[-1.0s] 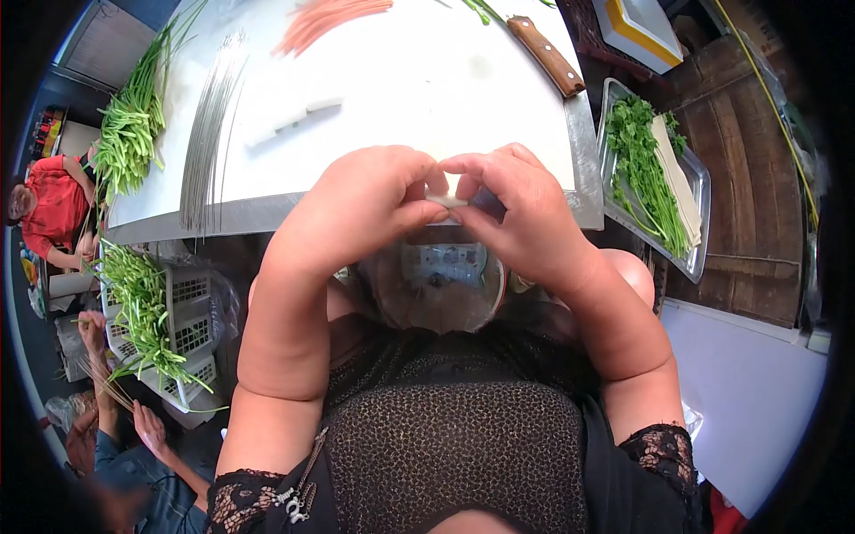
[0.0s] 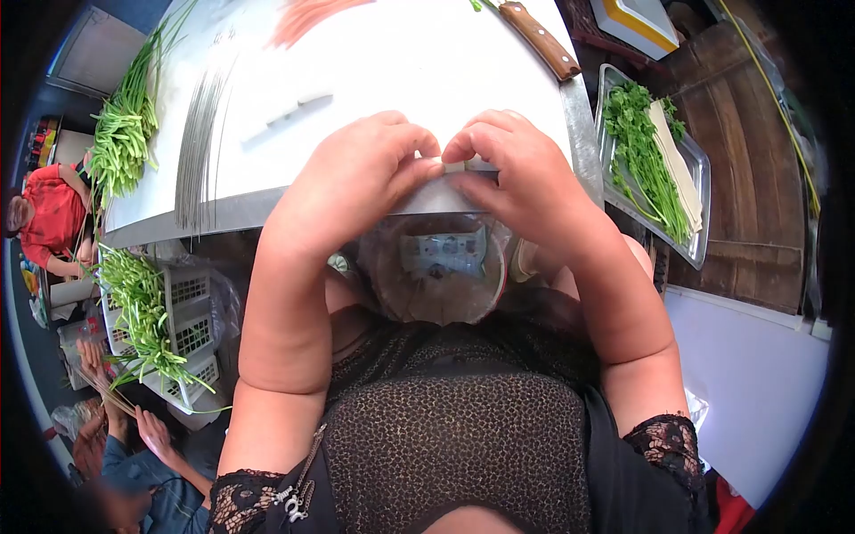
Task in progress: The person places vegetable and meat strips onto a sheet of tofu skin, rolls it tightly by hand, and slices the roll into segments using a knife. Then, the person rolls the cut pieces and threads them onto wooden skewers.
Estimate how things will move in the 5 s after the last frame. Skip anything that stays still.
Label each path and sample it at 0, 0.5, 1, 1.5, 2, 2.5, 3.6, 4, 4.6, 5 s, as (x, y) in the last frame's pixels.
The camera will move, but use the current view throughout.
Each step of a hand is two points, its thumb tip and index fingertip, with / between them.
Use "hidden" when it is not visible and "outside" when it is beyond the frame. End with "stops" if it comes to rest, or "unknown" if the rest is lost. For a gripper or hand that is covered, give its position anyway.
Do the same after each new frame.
small white tofu skin roll: (453, 167) (452, 142) (455, 116) (434, 86) (434, 59) (484, 151) (422, 134) stops
thin wooden skewer: hidden hidden hidden hidden hidden hidden hidden hidden (534, 282) (519, 266)
left hand: (431, 171)/(423, 156) (431, 148)/(423, 132) (434, 123)/(425, 103) (430, 101)/(427, 64) (392, 101)/(387, 50) (468, 164)/(482, 141) (425, 147)/(417, 124) (428, 150)/(420, 130) stops
right hand: (459, 176)/(461, 162) (471, 156)/(469, 133) (468, 125)/(462, 104) (454, 101)/(452, 90) (444, 67)/(441, 38) (531, 138)/(506, 142) (627, 312)/(630, 316) (631, 330)/(631, 331) (534, 290)/(530, 254) (520, 275)/(515, 240)

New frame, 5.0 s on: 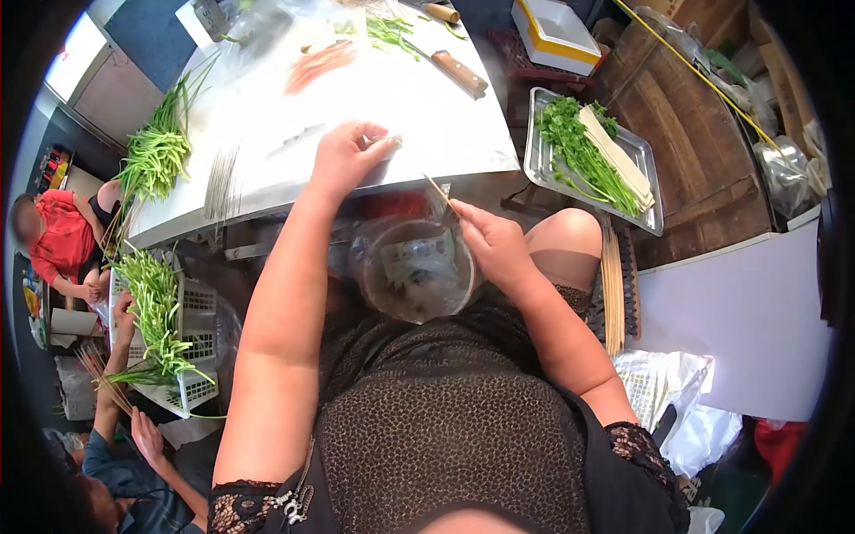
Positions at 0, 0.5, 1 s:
right hand: (463, 222)/(456, 201) (472, 218)/(459, 220) (457, 227)/(448, 208)

